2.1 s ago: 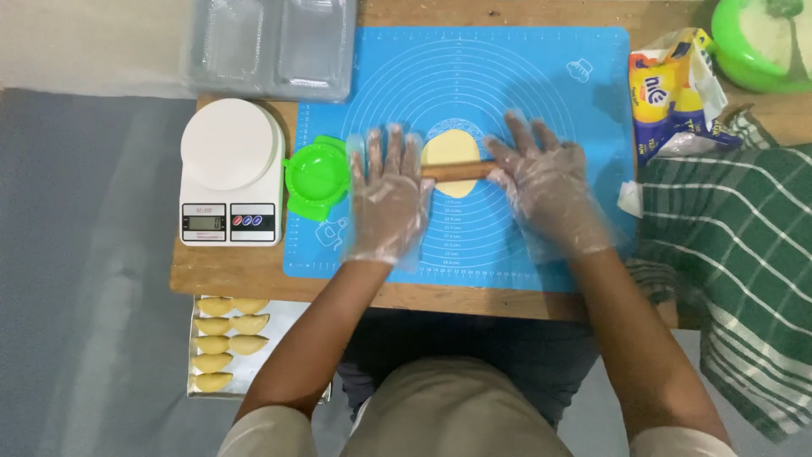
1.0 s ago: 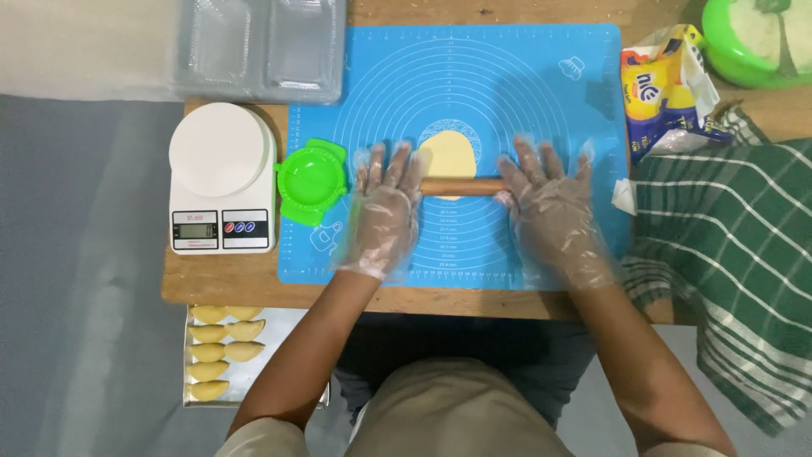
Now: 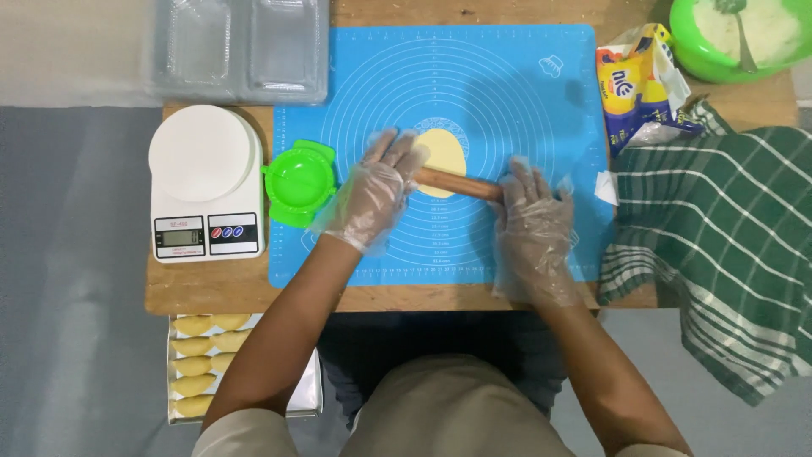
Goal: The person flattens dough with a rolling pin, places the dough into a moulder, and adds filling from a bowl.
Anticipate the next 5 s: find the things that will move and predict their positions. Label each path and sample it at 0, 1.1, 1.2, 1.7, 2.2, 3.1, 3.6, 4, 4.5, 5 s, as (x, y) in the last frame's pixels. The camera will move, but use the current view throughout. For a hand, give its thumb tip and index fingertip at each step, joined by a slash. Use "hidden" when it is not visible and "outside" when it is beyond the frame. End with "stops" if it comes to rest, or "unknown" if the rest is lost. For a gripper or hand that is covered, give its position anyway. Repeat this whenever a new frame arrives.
wooden rolling pin: (459, 184) (470, 173) (467, 176) (447, 181) (459, 151) (444, 175) (443, 177) (434, 161) (436, 190) (419, 165)
left hand: (407, 186)/(426, 152) (407, 184)/(430, 154) (405, 190)/(419, 157) (416, 186)/(413, 155) (427, 112)/(432, 77) (385, 204)/(400, 169) (410, 181)/(393, 140) (401, 138)/(385, 99) (400, 202)/(384, 160) (381, 144)/(364, 110)
right hand: (492, 205)/(503, 187) (531, 138)/(563, 71) (525, 140)/(535, 105) (479, 193)/(481, 171) (491, 174)/(507, 128) (478, 181)/(476, 156) (471, 169)/(469, 137) (460, 140)/(467, 103) (468, 196)/(463, 170) (437, 136)/(438, 106)

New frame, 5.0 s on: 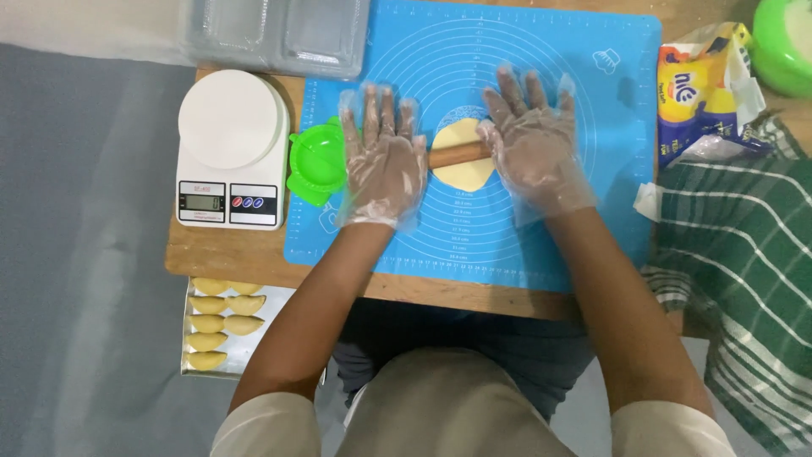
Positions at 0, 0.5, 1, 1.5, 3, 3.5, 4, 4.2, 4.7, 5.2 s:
wooden rolling pin: (459, 154) (472, 190) (490, 160) (484, 196) (494, 156) (484, 134) (482, 173) (481, 154) (479, 153) (473, 146)
left hand: (423, 127)/(408, 88) (433, 192)/(431, 157) (470, 115)/(463, 74) (466, 183)/(465, 132) (454, 171)/(446, 119) (455, 109)/(445, 68) (441, 161)/(437, 118) (450, 101)/(443, 59) (460, 110)/(455, 65) (431, 170)/(426, 128)
right hand: (484, 123)/(488, 90) (512, 211)/(517, 179) (523, 136)/(541, 99) (508, 213)/(518, 179) (527, 164)/(532, 124) (510, 107)/(523, 55) (517, 187)/(519, 155) (518, 151)/(527, 107) (503, 162)/(516, 116) (509, 144)/(508, 111)

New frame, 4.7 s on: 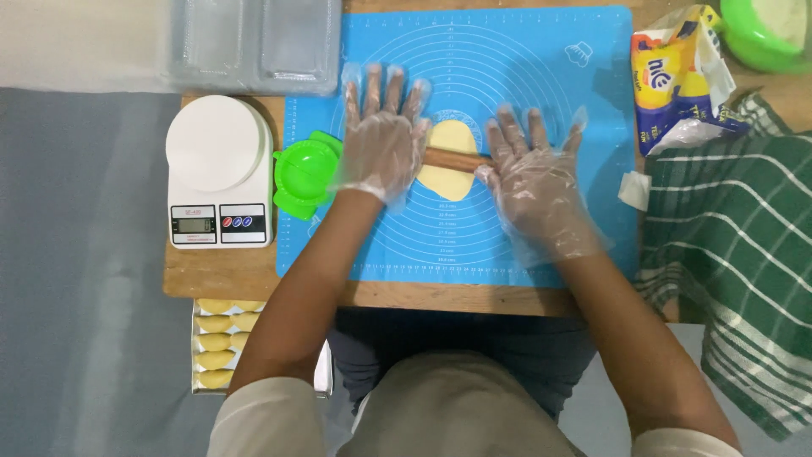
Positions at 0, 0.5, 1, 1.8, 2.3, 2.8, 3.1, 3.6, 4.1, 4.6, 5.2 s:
wooden rolling pin: (454, 160) (448, 154) (467, 163) (483, 159) (476, 174) (497, 159) (497, 176) (488, 195) (480, 176) (463, 192) (456, 145)
left hand: (429, 120)/(421, 76) (407, 181)/(399, 140) (424, 235)/(438, 200) (444, 138)/(442, 98) (440, 159)/(445, 119) (453, 157)/(468, 127) (433, 171)/(458, 147) (431, 187)/(444, 149) (436, 168)/(436, 129) (424, 190)/(415, 144) (407, 108)/(394, 64)
right hand: (479, 167)/(489, 121) (484, 148)/(482, 116) (500, 149)/(494, 113) (517, 143)/(548, 108) (508, 198)/(520, 167) (531, 165)/(547, 135) (538, 197)/(549, 160) (542, 230)/(536, 191) (510, 177)/(535, 137) (500, 196)/(507, 156) (484, 91)/(505, 52)

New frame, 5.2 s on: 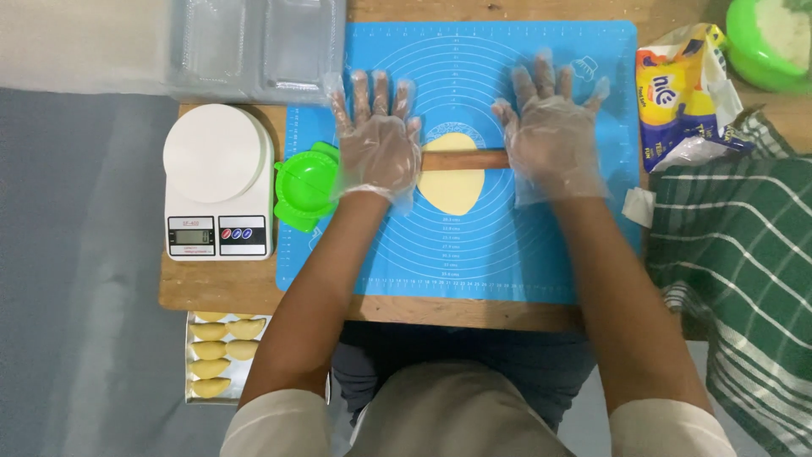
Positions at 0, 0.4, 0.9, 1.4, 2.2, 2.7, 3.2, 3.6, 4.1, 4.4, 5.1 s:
wooden rolling pin: (466, 160) (461, 201) (466, 198) (468, 133) (475, 181) (470, 200) (501, 169) (576, 136) (582, 147) stops
flat piece of yellow dough: (450, 175) (450, 175) (450, 175) (450, 175) (450, 175) (450, 175) (450, 175) (466, 185) (463, 189) (475, 168) (464, 165)
left hand: (417, 121)/(403, 77) (423, 190)/(407, 146) (416, 209)/(413, 185) (433, 132)/(420, 90) (428, 187)/(446, 153) (419, 204)/(430, 182) (396, 162)/(398, 152) (470, 156)/(487, 147) (468, 143)/(462, 144) (453, 146)/(453, 144) (443, 183)/(427, 176)
right hand: (496, 107)/(517, 67) (489, 215)/(498, 167) (509, 208)/(517, 186) (493, 101)/(501, 65) (489, 220)/(521, 169) (510, 224)/(507, 211) (540, 210)/(547, 195) (602, 181)/(609, 167) (473, 208)/(499, 161) (495, 180)/(495, 178) (519, 186)/(520, 171)

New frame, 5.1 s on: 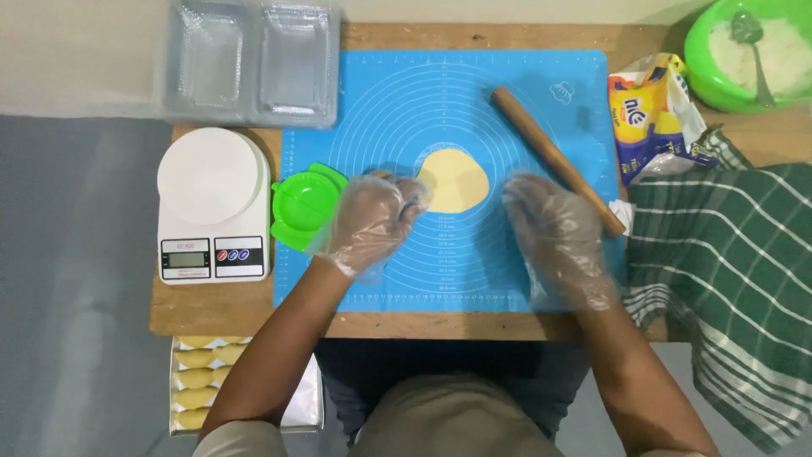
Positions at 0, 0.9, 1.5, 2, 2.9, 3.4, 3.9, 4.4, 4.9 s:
wooden rolling pin: (558, 161) (484, 201) (479, 155) (479, 171) (470, 209) (469, 164) (460, 175) stops
left hand: (431, 199)/(416, 193) (446, 182)/(453, 135) (440, 129)/(432, 89) (455, 163)/(455, 118) (417, 194)/(438, 170) (422, 159)/(435, 130) (381, 179)/(421, 149) (407, 189)/(406, 153) (413, 213)/(404, 195)
right hand: (504, 201)/(504, 186) (516, 221)/(514, 200) (493, 108)/(502, 70) (503, 146)/(524, 103) (511, 241)/(518, 214) (506, 180)/(520, 154) (547, 171)/(530, 143) (504, 176)/(509, 151) (499, 173)/(504, 153)

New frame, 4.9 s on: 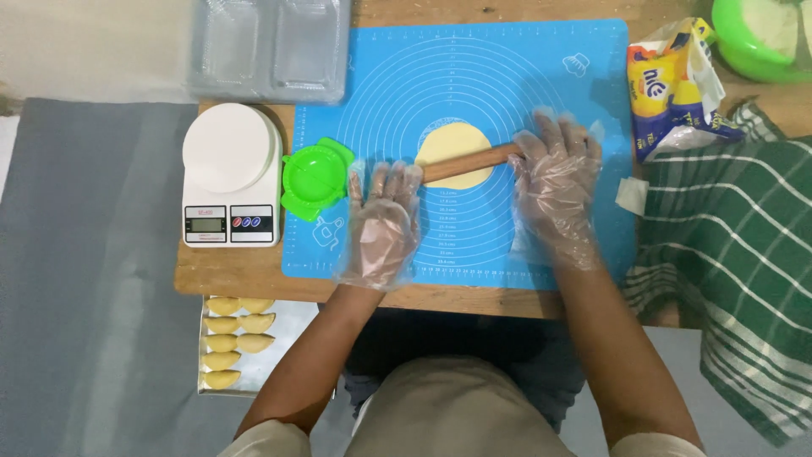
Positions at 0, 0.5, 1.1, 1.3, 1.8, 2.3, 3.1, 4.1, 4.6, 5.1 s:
wooden rolling pin: (472, 161) (486, 163) (477, 150) (473, 143) (466, 174) (469, 175) (478, 182) (488, 174) (475, 157) (463, 166)
left hand: (420, 198)/(412, 179) (426, 198)/(431, 172) (437, 134)/(418, 92) (433, 113)/(423, 70) (409, 166)/(419, 129) (439, 136)/(445, 100) (432, 159)/(453, 131) (419, 173)/(443, 144) (406, 171)/(399, 138) (398, 199)/(396, 151)
right hand: (511, 158)/(518, 138) (525, 175)/(519, 147) (510, 148)/(515, 114) (507, 140)/(522, 103) (502, 196)/(519, 171) (490, 209)/(513, 180) (508, 215)/(521, 190) (516, 203)/(541, 164) (516, 169)/(521, 143) (506, 155)/(498, 130)

